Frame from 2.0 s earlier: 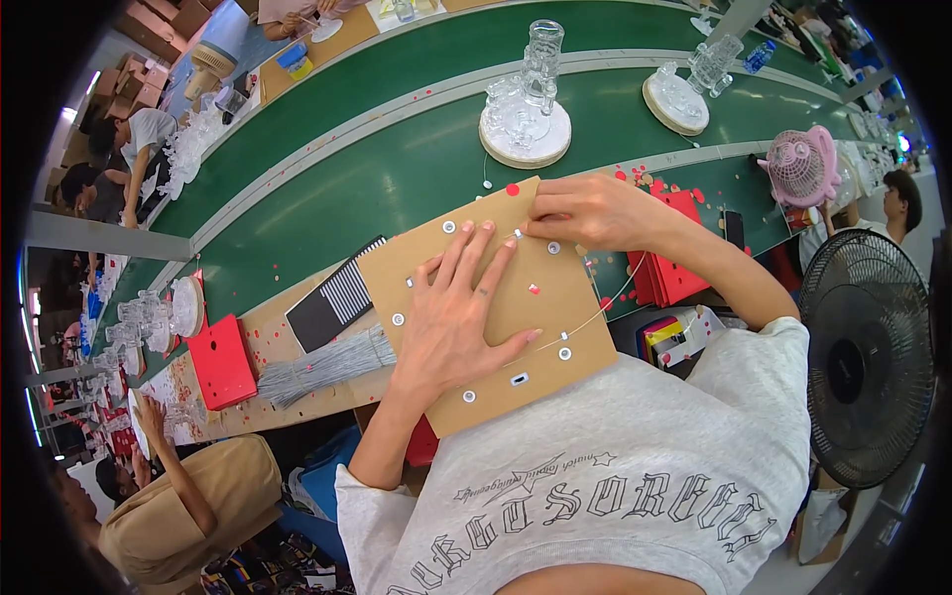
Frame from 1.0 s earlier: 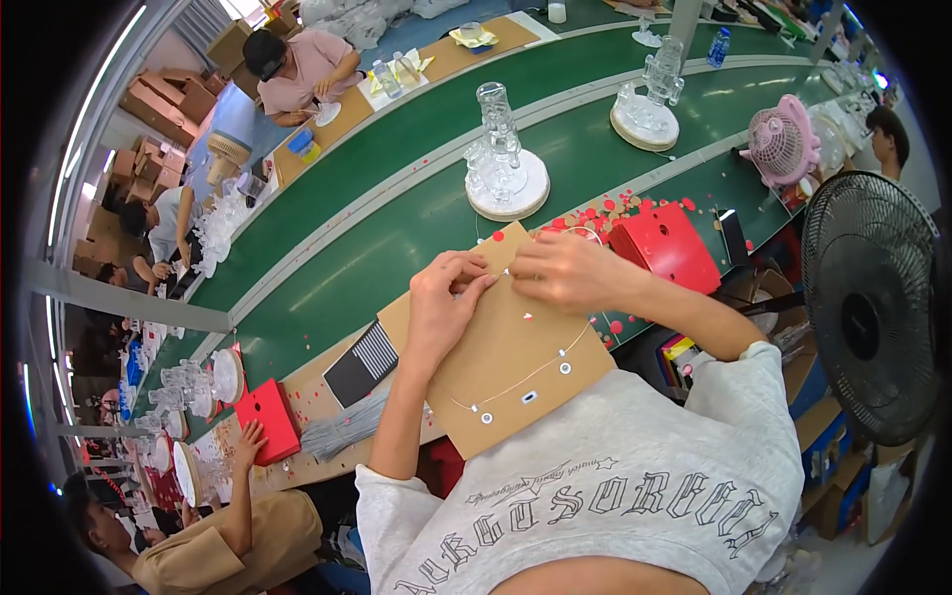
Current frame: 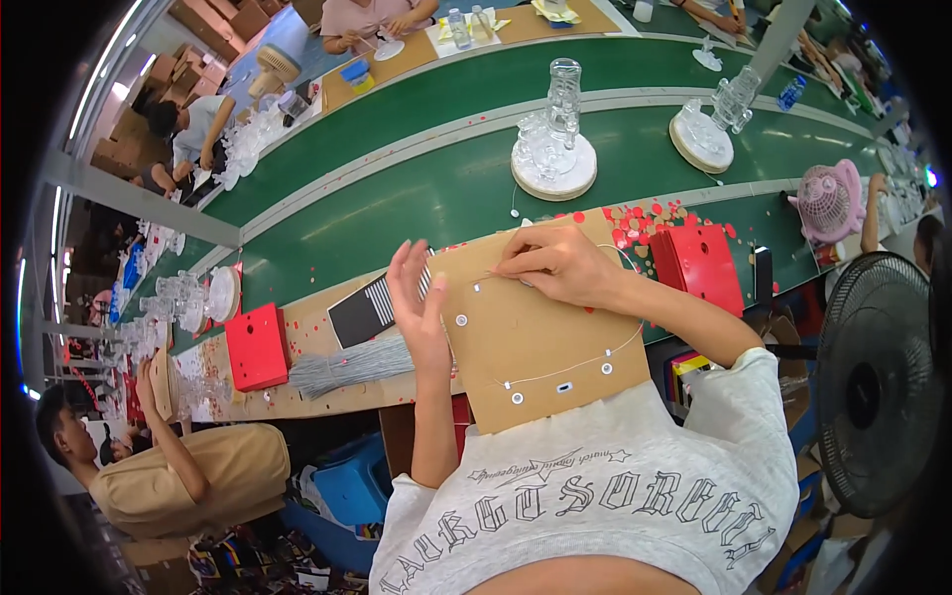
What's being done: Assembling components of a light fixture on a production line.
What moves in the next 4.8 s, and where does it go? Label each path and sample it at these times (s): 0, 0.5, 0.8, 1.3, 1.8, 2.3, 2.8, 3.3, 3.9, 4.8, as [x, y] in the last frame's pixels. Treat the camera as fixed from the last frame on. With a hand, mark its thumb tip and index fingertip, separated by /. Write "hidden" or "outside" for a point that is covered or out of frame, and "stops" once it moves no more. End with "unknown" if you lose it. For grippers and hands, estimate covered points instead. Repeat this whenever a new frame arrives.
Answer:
square tan and red cardboard sheet: [541, 324] [538, 331] [536, 334] [539, 333] [537, 329] [536, 336] [533, 334] [533, 309] [535, 298] [541, 293]
thin silver twist wire: [640, 283] [638, 277] [638, 276] [633, 275] [626, 268] [624, 272] [621, 343] [562, 259] [599, 272] [585, 347]
left hand: [440, 275]/[415, 246] [474, 294]/[432, 240] [474, 294]/[439, 242] [475, 291]/[441, 237] [474, 292]/[441, 239] [473, 298]/[441, 240] [473, 302]/[442, 240] [448, 290]/[447, 278] [439, 285]/[441, 279] [463, 278]/[463, 275]
right hand: [513, 276]/[497, 271] [527, 297]/[496, 274] [533, 301]/[499, 278] [534, 299]/[516, 282] [533, 298]/[507, 282] [523, 298]/[497, 285] [517, 297]/[498, 282] [585, 289]/[591, 255] [598, 327]/[610, 287] [574, 292]/[568, 233]

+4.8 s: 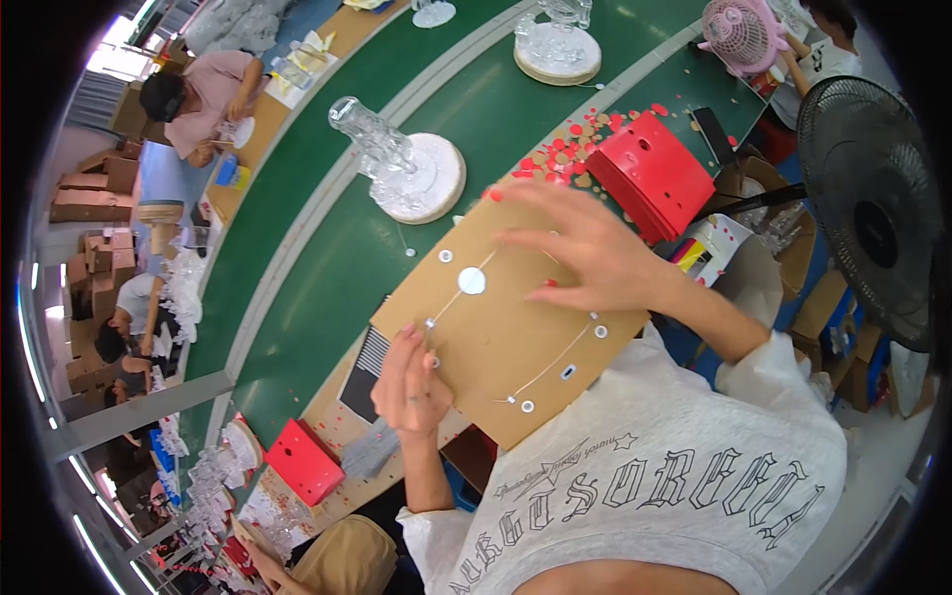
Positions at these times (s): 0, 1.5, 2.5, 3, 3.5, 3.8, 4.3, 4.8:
square tan and red cardboard sheet: [503, 315] [505, 349] [512, 346] [523, 340] [527, 333] [525, 335] [528, 330] [534, 324]
thin silver twist wire: [573, 344] [554, 398] [560, 398] [561, 394] [561, 389] [556, 393] [560, 387] [594, 327]
left hand: [421, 349]/[420, 344] [444, 323]/[435, 324] [461, 316]/[455, 312] [460, 315]/[450, 314] [462, 315]/[458, 313] [452, 318]/[452, 307] [456, 321]/[451, 317] [484, 317]/[473, 306]
right hand: [534, 296]/[492, 249] [490, 264]/[467, 257] [489, 295]/[482, 292] [478, 303]/[482, 291] [474, 296]/[475, 281] [469, 301]/[458, 286] [471, 297]/[472, 284] [474, 293]/[469, 285]

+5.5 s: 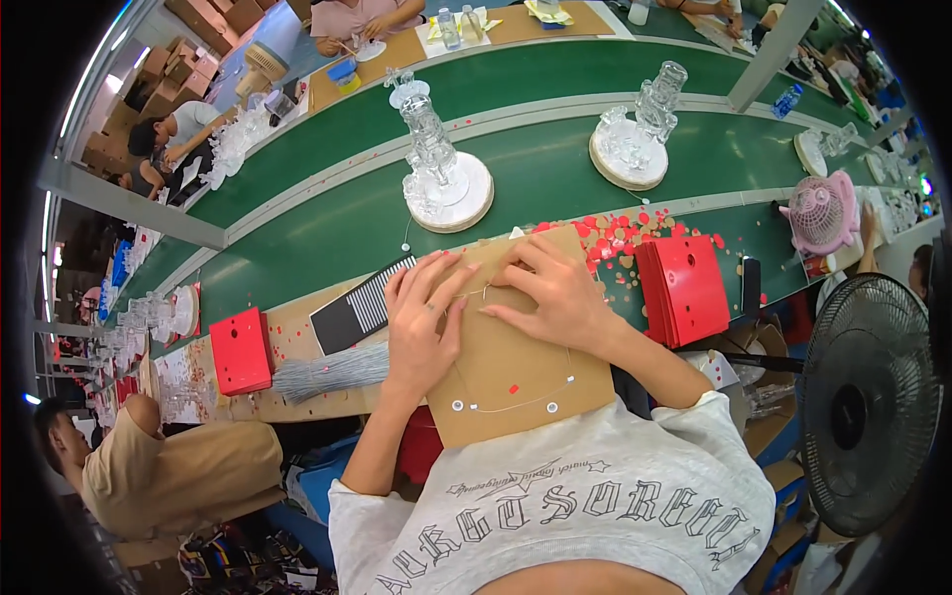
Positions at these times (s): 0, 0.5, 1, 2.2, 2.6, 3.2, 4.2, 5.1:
square tan and red cardboard sheet: [503, 339] [502, 340] [506, 340] [508, 341] [518, 321] [575, 202] [488, 205] [488, 205]
thin silver twist wire: [518, 405] [522, 404] [523, 405] [530, 396] [545, 377] [536, 129] hidden hidden
clear lamp with round white base: [443, 176] [443, 176] [443, 176] [443, 176] [443, 176] [409, 180] [438, 265] [494, 293]
left hand: [456, 302]/[471, 268] [463, 302]/[483, 269] [465, 307]/[483, 279] [472, 323]/[489, 283] [479, 289]/[489, 256] [423, 159]/[371, 148] [305, 331]/[317, 281] [446, 346]/[426, 309]
right hand: [494, 305]/[503, 286] [497, 302]/[503, 292] [495, 300]/[504, 288] [502, 283]/[488, 247] [548, 285]/[542, 253] [579, 193]/[580, 166] [514, 224]/[502, 221] [529, 322]/[516, 292]

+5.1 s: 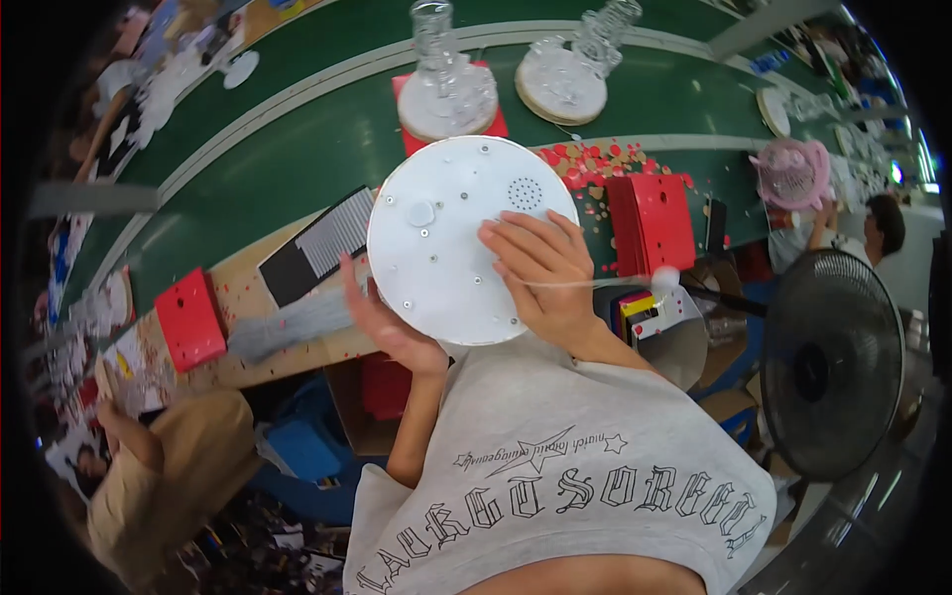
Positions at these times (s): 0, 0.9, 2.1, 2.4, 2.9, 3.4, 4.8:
clear lamp with round white base: [470, 241] [451, 203] [443, 202] [461, 201] [384, 264] [433, 163] [441, 175]
square tan and red cardboard sheet: [659, 223] [659, 223] [653, 224] [697, 83] [483, 212] [474, 224] [478, 240]
left hand: [408, 298]/[381, 257] [393, 287]/[408, 311] [373, 281]/[407, 309] [408, 281]/[440, 313] [413, 306]/[444, 297] [436, 311]/[450, 306] [414, 236]/[380, 196]
right hand: [503, 267]/[489, 235] [435, 302]/[415, 253] [693, 217]/[691, 212] [761, 146]/[743, 132] [548, 165]/[537, 132] [551, 183]/[545, 140] [512, 178]/[500, 142]

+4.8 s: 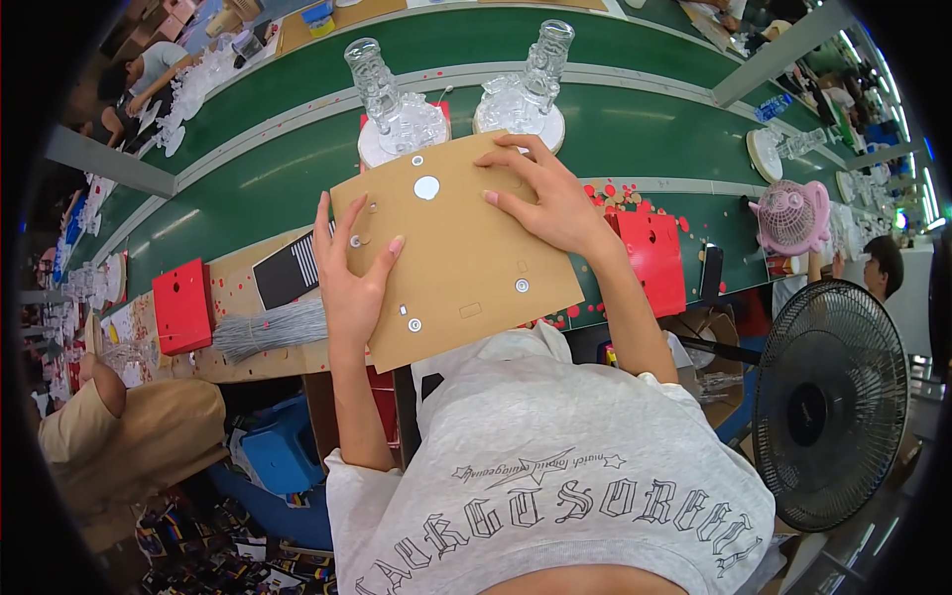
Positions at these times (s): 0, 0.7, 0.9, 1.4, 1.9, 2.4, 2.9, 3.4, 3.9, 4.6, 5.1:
clear lamp with round white base: [427, 187] [425, 183] [422, 187] [428, 182] [427, 182] [429, 183] [447, 165] [427, 178] [430, 171] [435, 171] [427, 176]
square tan and red cardboard sheet: [451, 250] [435, 246] [435, 248] [435, 239] [434, 242] [435, 248] [437, 240] [413, 258] [428, 246] [463, 243] [448, 241]
left hand: [394, 242]/[367, 200] [449, 342]/[409, 261] [444, 342]/[413, 262] [458, 326]/[455, 265] unknown
right hand: [493, 196]/[486, 161] [521, 285]/[493, 228] [528, 286]/[509, 233] [532, 281]/[519, 258] [485, 319]/[477, 299] [515, 203]/[506, 175] [439, 357]/[423, 327] [401, 342]/[393, 323] [464, 323]/[462, 314] [787, 182]/[779, 153] [570, 270]/[537, 252]

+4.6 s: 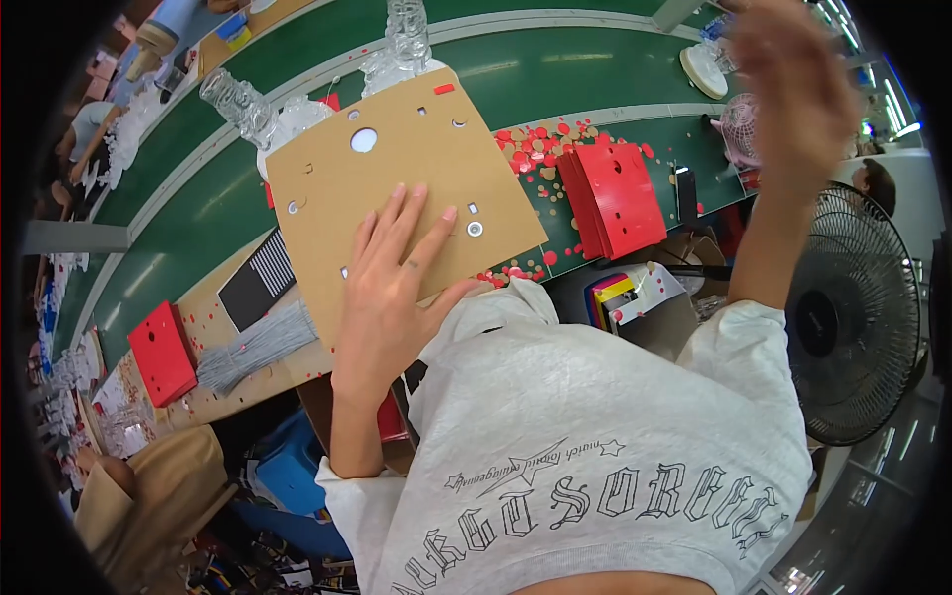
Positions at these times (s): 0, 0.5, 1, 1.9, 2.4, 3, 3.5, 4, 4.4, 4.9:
square tan and red cardboard sheet: [402, 201] [392, 206] [396, 201] [399, 199] [401, 194] [407, 189] [414, 182] [403, 186] [406, 197] [407, 204]
thin silver twist wire: hidden [643, 133] [625, 131] [646, 156] [645, 155] [622, 173] [534, 160] [515, 173] [530, 168] [534, 172]
left hand: [468, 284]/[459, 216] [463, 291]/[463, 226] [458, 295]/[467, 228] [472, 293]/[453, 210] [470, 263]/[442, 188] [439, 223]/[431, 213] [361, 237]/[363, 234] [358, 240]/[297, 200] [374, 279]/[303, 212] [380, 286]/[306, 220]
right hand: [744, 71]/[729, 41] [531, 210]/[490, 198] [527, 224]/[482, 206] [538, 217]/[504, 204] [530, 216]/[499, 195] [507, 258]/[473, 178] [445, 245]/[412, 228] [422, 250]/[388, 253] [436, 250]/[391, 247] [452, 263]/[411, 247]

